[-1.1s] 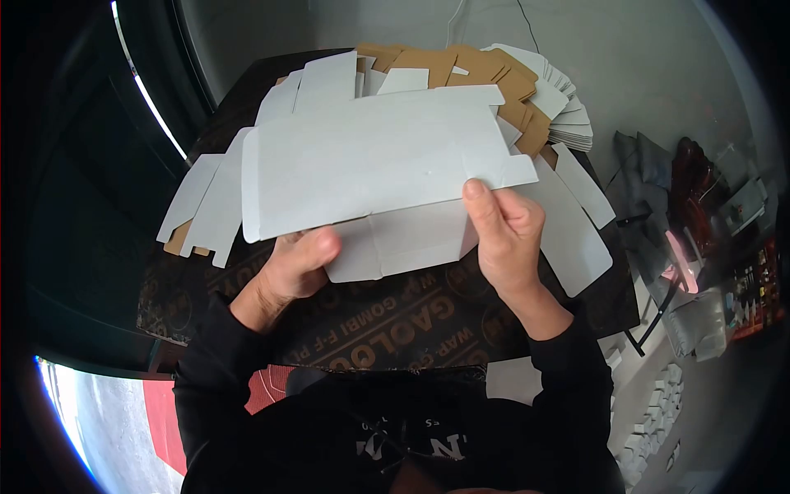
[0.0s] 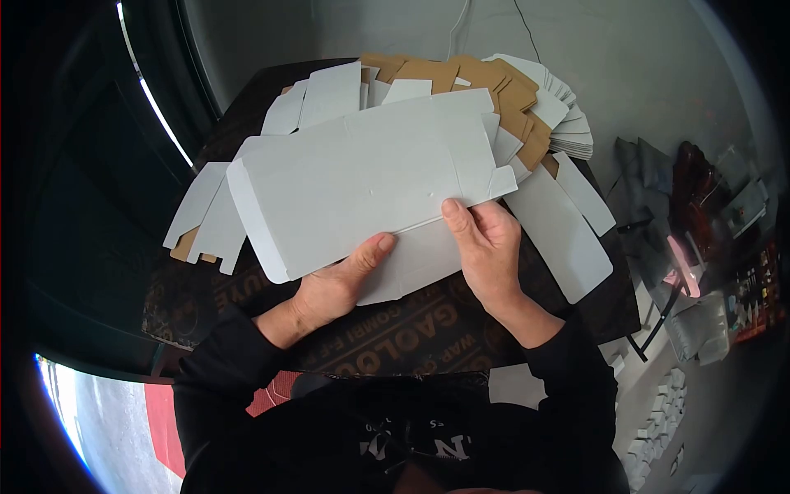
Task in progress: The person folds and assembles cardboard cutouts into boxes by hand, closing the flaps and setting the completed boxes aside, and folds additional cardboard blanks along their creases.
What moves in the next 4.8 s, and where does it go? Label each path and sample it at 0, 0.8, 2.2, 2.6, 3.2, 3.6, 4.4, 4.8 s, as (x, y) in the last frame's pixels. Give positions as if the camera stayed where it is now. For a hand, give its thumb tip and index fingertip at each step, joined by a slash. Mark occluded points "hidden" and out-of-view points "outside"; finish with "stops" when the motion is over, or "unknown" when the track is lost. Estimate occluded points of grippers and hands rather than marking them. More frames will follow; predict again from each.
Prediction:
white and brown cardboard box blank: (377, 191) (397, 235) (389, 235) (399, 231) (400, 226) (386, 199) (397, 197) (419, 162)
left hand: (385, 239)/(373, 205) (376, 308)/(384, 250) (318, 256)/(363, 209) (340, 267)/(370, 201) (392, 272)/(379, 203) (354, 267)/(343, 193) (372, 252)/(375, 236) (385, 254)/(403, 224)
right hand: (446, 209)/(454, 225) (553, 179)/(532, 174) (422, 241)/(455, 216) (422, 228)/(473, 215) (411, 231)/(462, 208) (497, 204)/(513, 171) (490, 196)/(480, 206) (507, 184)/(501, 198)

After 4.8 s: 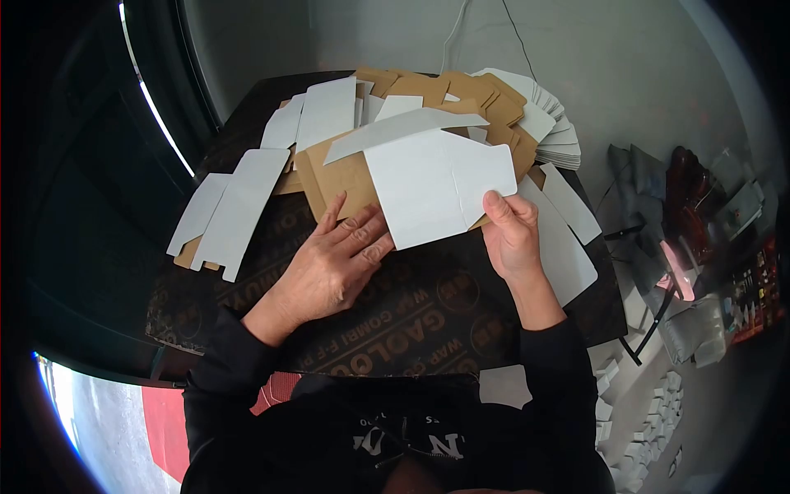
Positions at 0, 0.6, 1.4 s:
white and brown cardboard box blank: (407, 179) (389, 183) (374, 212)
left hand: (376, 264)/(393, 237) (356, 237)/(361, 219) (355, 239)/(366, 223)
right hand: (490, 198)/(484, 212) (456, 216)/(448, 226) (441, 222)/(431, 211)

